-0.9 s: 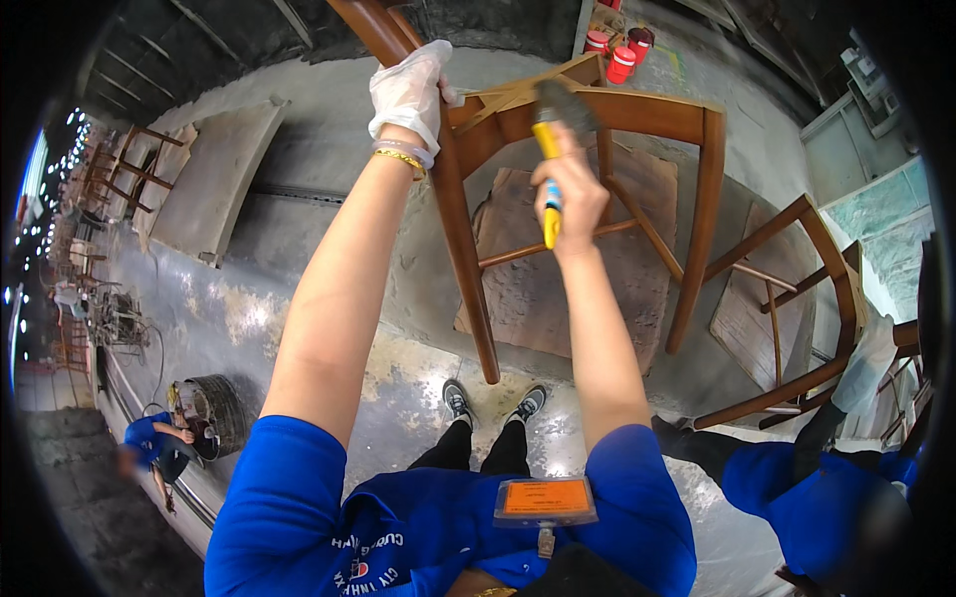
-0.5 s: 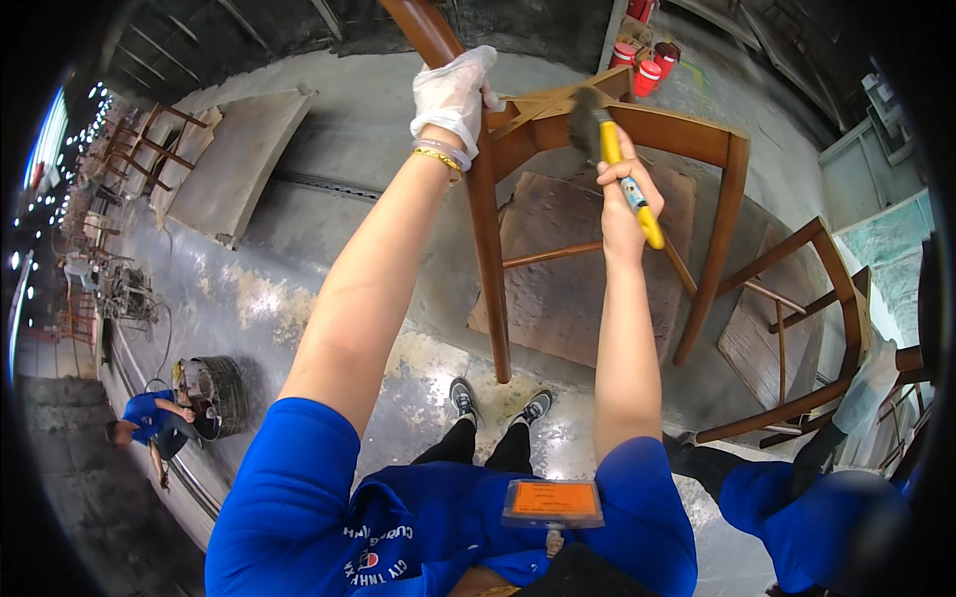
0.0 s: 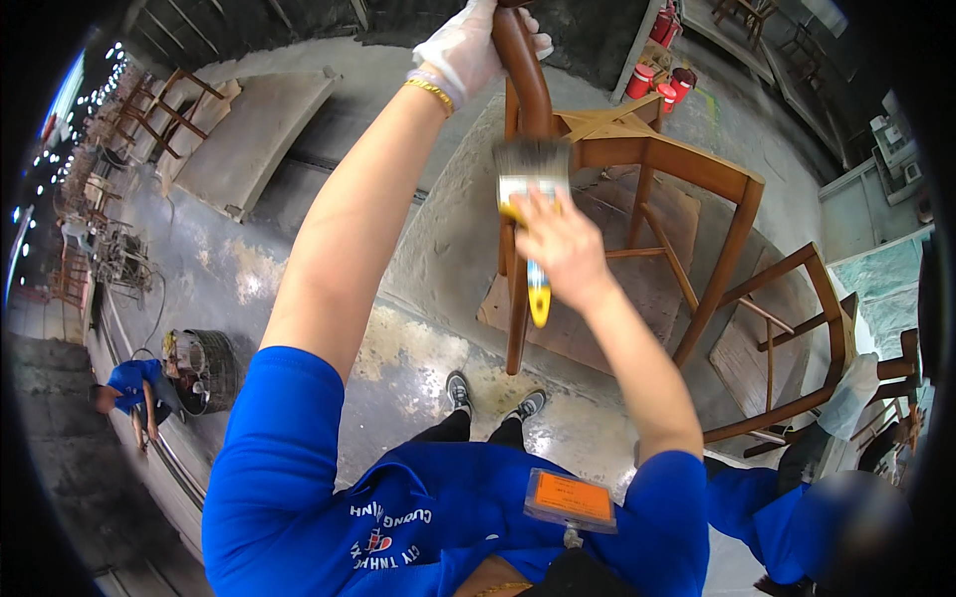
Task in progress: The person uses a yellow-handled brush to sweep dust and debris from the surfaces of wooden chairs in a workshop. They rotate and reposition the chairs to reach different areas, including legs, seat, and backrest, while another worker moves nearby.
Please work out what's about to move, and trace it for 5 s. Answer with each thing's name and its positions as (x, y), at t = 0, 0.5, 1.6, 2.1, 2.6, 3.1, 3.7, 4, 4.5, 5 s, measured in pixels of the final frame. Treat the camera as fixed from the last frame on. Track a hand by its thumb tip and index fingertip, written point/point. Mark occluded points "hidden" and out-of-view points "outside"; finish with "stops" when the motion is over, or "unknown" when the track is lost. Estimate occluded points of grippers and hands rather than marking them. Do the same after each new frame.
yellow-handled brush: (535, 216) (509, 340) (553, 359) (605, 472) (702, 432) (717, 273) (639, 258) (681, 266) (537, 212) (592, 314)
brown wooden chair frame: (597, 172) (595, 189) (619, 209) (667, 225) (697, 244) (704, 243) (689, 256) stops
left hand: outside/(527, 5) outside/(517, 10) outside/(524, 16) (560, 110)/(557, 98) (798, 247)/(787, 208) (679, 257)/(678, 241) (396, 300)/(392, 296) (363, 314)/(362, 312) (401, 312)/(398, 310) (363, 319)/(358, 319)
right hand: (530, 247)/(536, 247) (523, 358)/(503, 349) (563, 355)/(569, 353) (606, 471)/(613, 467) (700, 426)/(703, 435) (686, 298)/(690, 298) (615, 265)/(612, 285) (657, 266)/(649, 273) (518, 220)/(520, 233) (599, 306)/(607, 318)

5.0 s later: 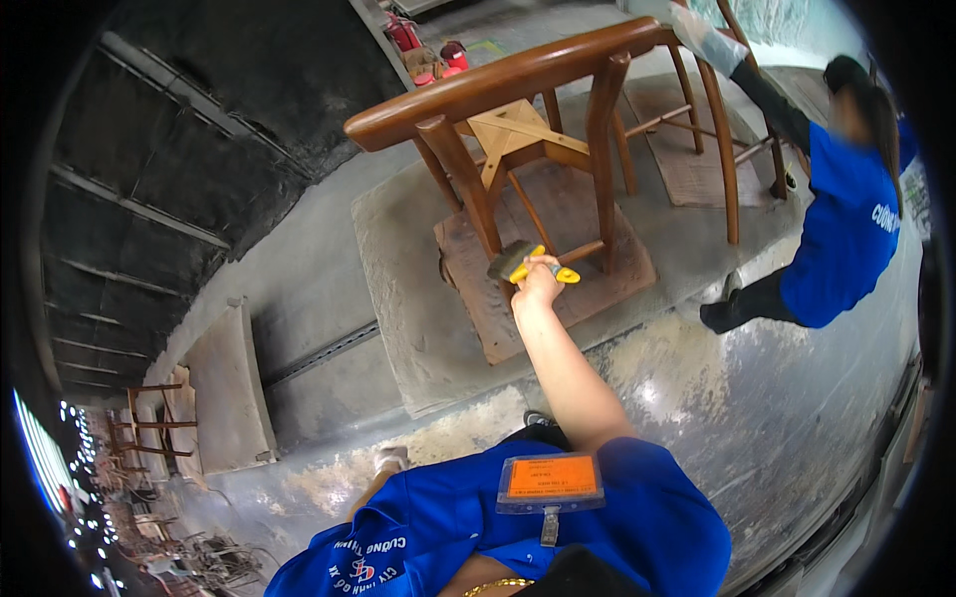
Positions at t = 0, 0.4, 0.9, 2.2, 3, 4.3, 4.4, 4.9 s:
yellow-handled brush: (527, 264) (596, 143) (624, 166) (653, 271) (605, 171) (517, 271) (534, 258) (549, 283)
brown wooden chair frame: (523, 157) (523, 157) (523, 157) (492, 111) (472, 113) (474, 118) (474, 117) (483, 115)
left hand: (409, 440)/(407, 444) (431, 368)/(421, 367) (441, 246)/(418, 234) (362, 45)/(364, 52) (367, 40)/(364, 48) (375, 28)/(382, 54) (372, 29)/(382, 53) (393, 47)/(396, 70)
right hand: (526, 254)/(540, 255) (611, 151)/(626, 163) (638, 171)/(647, 180) (645, 259)/(652, 260) (600, 182)/(608, 189) (513, 279)/(517, 274) (533, 267)/(535, 263) (544, 290)/(554, 284)

